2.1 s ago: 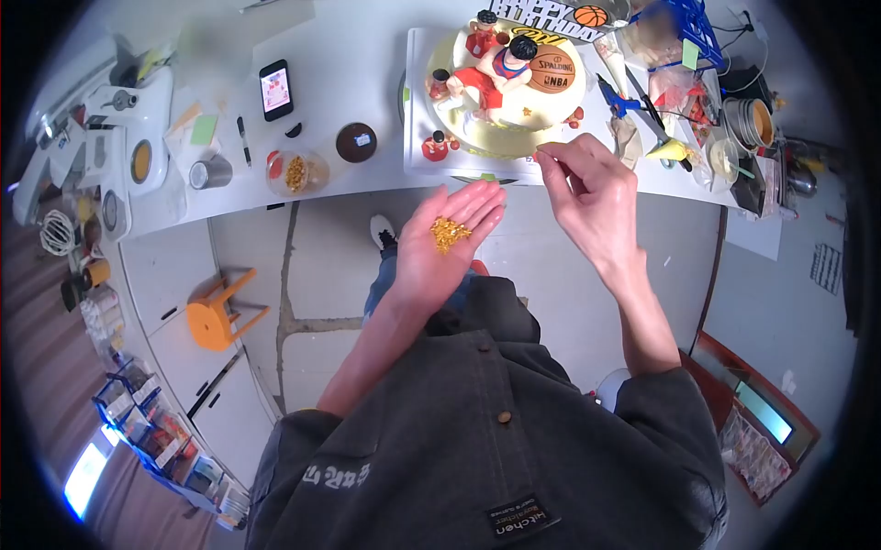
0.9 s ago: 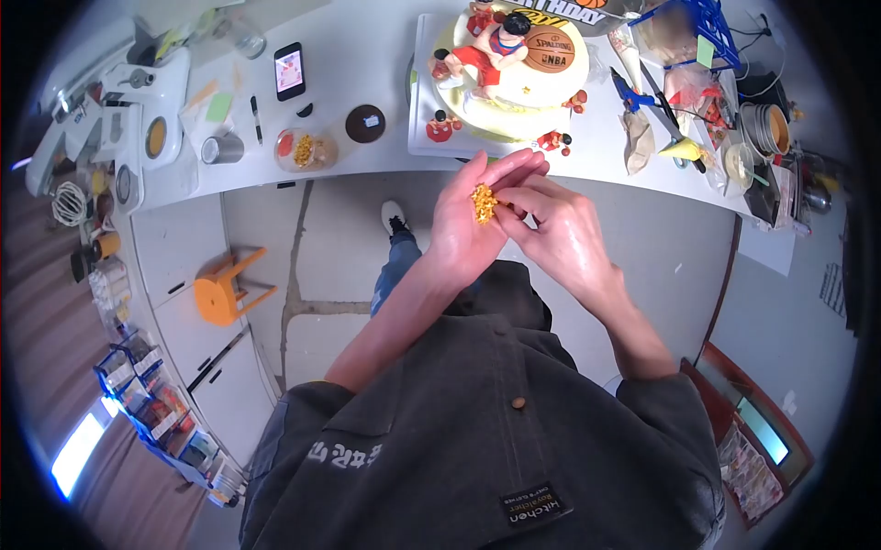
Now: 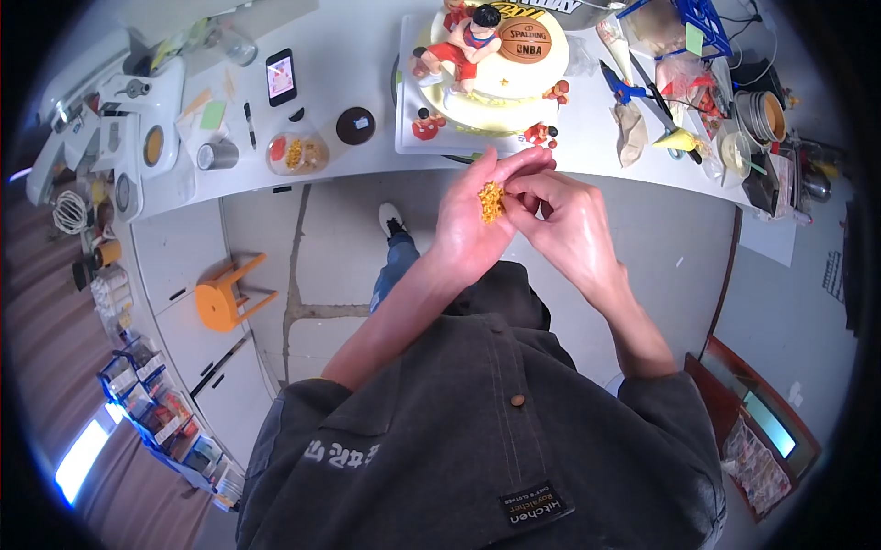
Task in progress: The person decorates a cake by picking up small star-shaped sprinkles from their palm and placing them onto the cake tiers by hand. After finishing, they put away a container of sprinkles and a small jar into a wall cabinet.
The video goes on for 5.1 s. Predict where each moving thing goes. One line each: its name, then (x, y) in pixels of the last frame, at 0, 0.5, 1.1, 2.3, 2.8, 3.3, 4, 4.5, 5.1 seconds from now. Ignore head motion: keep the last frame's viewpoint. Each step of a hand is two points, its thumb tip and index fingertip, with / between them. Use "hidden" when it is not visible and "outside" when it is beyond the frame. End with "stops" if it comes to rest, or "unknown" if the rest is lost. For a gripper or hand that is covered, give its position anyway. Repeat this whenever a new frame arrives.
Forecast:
pile of gold star sprinkles: (490, 201) (489, 208) (478, 212) (492, 203) (479, 209) (484, 210) (471, 213) stops
gold star sprinkle: hidden (501, 207) (547, 82) stops
left hand: (489, 150)/(540, 151) (488, 158)/(535, 157) (468, 163)/(514, 160) (485, 151)/(531, 154) (473, 159)/(519, 161) (471, 162)/(520, 163) (458, 168)/(506, 167) (461, 169)/(503, 169) unknown
right hand: (516, 206)/(515, 191) (511, 214)/(513, 199) (556, 89)/(561, 75) (534, 175)/(526, 166) (577, 45)/(577, 42) (601, 67)/(588, 47) (598, 70)/(575, 47) (596, 76)/(569, 51) (591, 77)/(566, 55)

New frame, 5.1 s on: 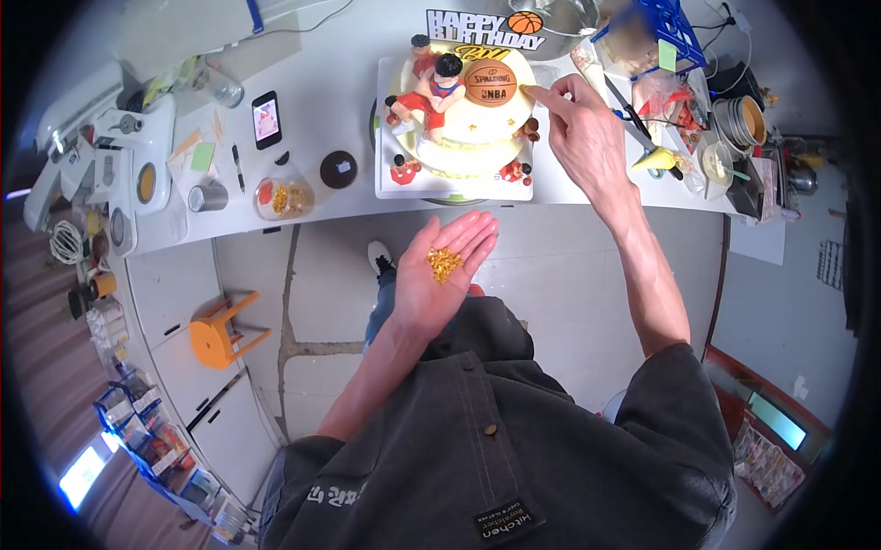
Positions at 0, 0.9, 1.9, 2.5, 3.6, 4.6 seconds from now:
pile of gold star sprinkles: (445, 261) (447, 261) hidden (441, 266) (407, 286) (404, 296)
gold star sprinkle: hidden hidden hidden hidden (486, 192) (501, 145)
right hand: (558, 113)/(532, 93) (480, 262)/(462, 249) (538, 62)/(541, 60) (451, 265)/(442, 252) (491, 199)/(494, 189) (505, 156)/(510, 149)

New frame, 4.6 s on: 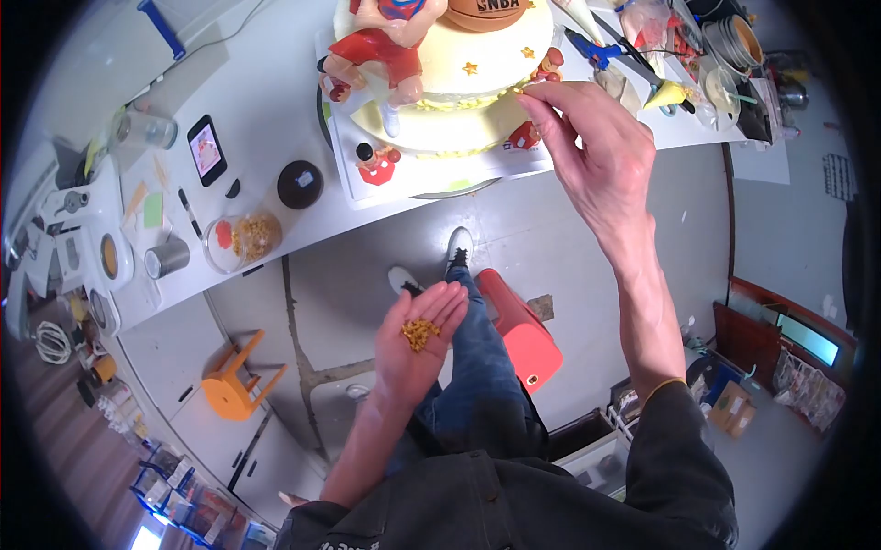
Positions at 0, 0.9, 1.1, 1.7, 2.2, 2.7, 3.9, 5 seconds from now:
pile of gold star sprinkles: (418, 333) (429, 326) (432, 324) (426, 322) (411, 302) (414, 294) (393, 265) (416, 243)
gold star sprinkle: hidden hidden hidden hidden hidden hidden (465, 186) (445, 122)
left hand: (402, 291)/(442, 282) (415, 283)/(454, 275) (415, 284)/(455, 275) (414, 281)/(458, 271) (398, 255)/(444, 248) (399, 250)/(445, 241) (372, 232)/(406, 215) (397, 209)/(425, 192)
right hand: (530, 108)/(538, 94) (532, 100)/(542, 88) (531, 99)/(543, 89) (505, 192)/(511, 182) (430, 302)/(419, 291) (431, 299)/(423, 288) (474, 198)/(474, 188) (450, 137)/(458, 128)

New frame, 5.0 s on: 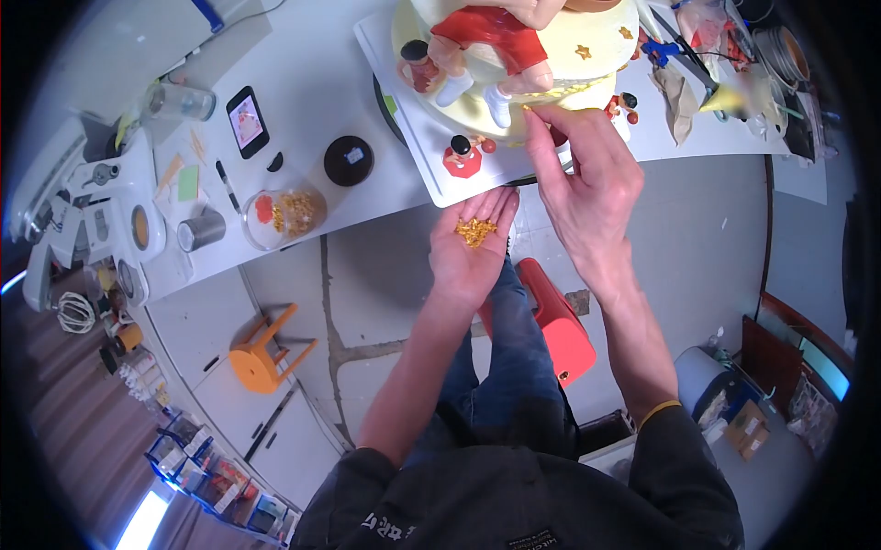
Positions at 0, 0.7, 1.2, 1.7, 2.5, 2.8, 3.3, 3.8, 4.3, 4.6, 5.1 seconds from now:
pile of gold star sprinkles: (475, 231) (483, 232) (474, 232) (484, 235) (491, 233) (488, 233) (487, 234) (485, 235) (483, 235) (495, 245) (486, 240)
two-tier basketball cake on turntable: (512, 58) (516, 61) (519, 48) (528, 48) (512, 58) (509, 59) (510, 60) (512, 61) (513, 62) (521, 45) (521, 45)
gold star sprinkle: hidden hidden hidden hidden (598, 136) (587, 106) (573, 103) (575, 100) hidden hidden hidden
left hand: (457, 194)/(488, 178) (467, 198)/(497, 179) (455, 194)/(481, 180) (475, 197)/(512, 189) stops
right hand: (530, 123)/(540, 115) (544, 120)/(556, 118) (522, 209)/(524, 201) (492, 248)/(488, 235) (608, 154)/(609, 139) (603, 117)/(606, 105) (588, 114)/(594, 103) (589, 109)/(601, 103) (601, 122)/(611, 117) (513, 251)/(509, 235) (501, 247)/(497, 235)

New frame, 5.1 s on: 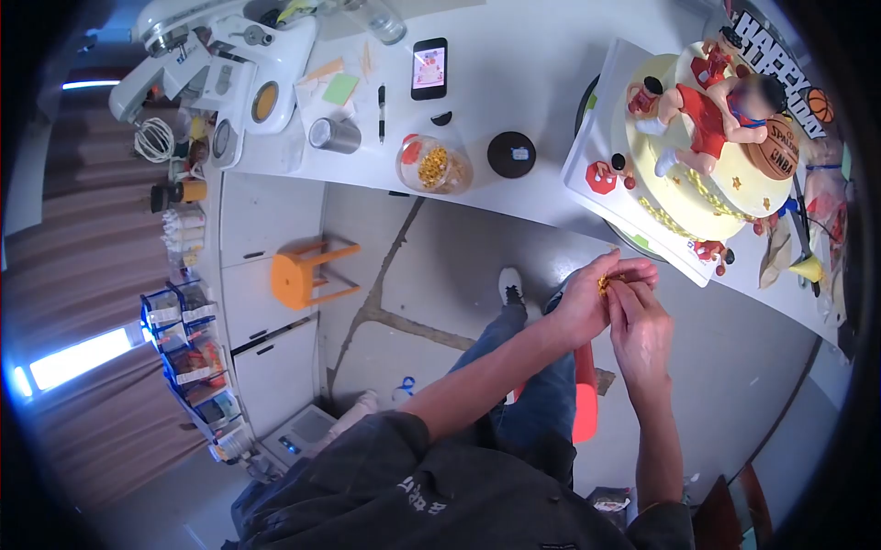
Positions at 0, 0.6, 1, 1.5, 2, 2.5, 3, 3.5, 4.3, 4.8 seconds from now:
two-tier basketball cake on turntable: (702, 148) (692, 157) (697, 162) (698, 165) (700, 169) (701, 167) stops
gold star sprinkle: hidden (710, 254) (716, 235) (714, 229) (714, 228) (720, 232) (728, 234) stops
right hand: (615, 296)/(618, 285) (709, 265)/(711, 258) (721, 242)/(719, 240) (721, 237)/(721, 235) (727, 240)/(728, 235) (720, 242)/(722, 236) (674, 287)/(677, 274) (622, 310)/(624, 297) (698, 223)/(704, 217) (702, 226)/(708, 221)

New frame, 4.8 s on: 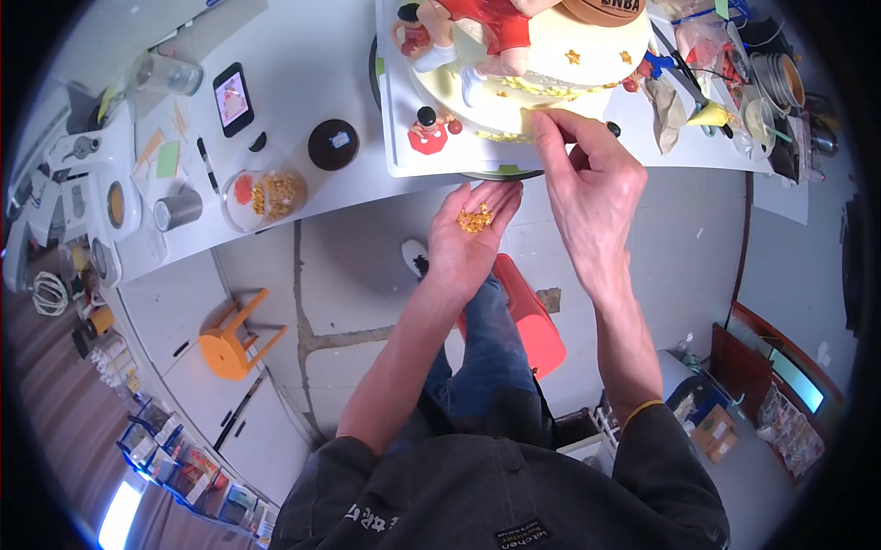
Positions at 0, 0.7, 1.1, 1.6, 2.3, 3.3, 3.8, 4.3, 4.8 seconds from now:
pile of gold star sprinkles: (475, 219) (477, 218) (482, 225) (493, 221) (492, 222) (487, 218) (477, 230) (452, 227) (427, 224)
two-tier basketball cake on turntable: (523, 58) (523, 57) (514, 57) (504, 54) (506, 56) (512, 59) (517, 48) stops
gold star sprinkle: (531, 113) (513, 110) stops
gold star sprinkle: hidden hidden hidden (514, 221) (593, 140) (572, 110) hidden hidden hidden
left hand: (464, 182)/(502, 176) (463, 183)/(502, 176) (483, 189)/(520, 187) (485, 185)/(525, 184) (486, 189)/(517, 185) (479, 186)/(513, 183) (479, 194)/(516, 191) (449, 204)/(487, 199) (414, 194)/(449, 184)
right hand: (545, 125)/(552, 116) (552, 149)/(555, 135) (497, 245)/(495, 228) (527, 236)/(521, 220) (603, 153)/(606, 142) (591, 128)/(594, 116) (493, 246)/(490, 228) (457, 250)/(453, 237) (451, 231)/(448, 221)

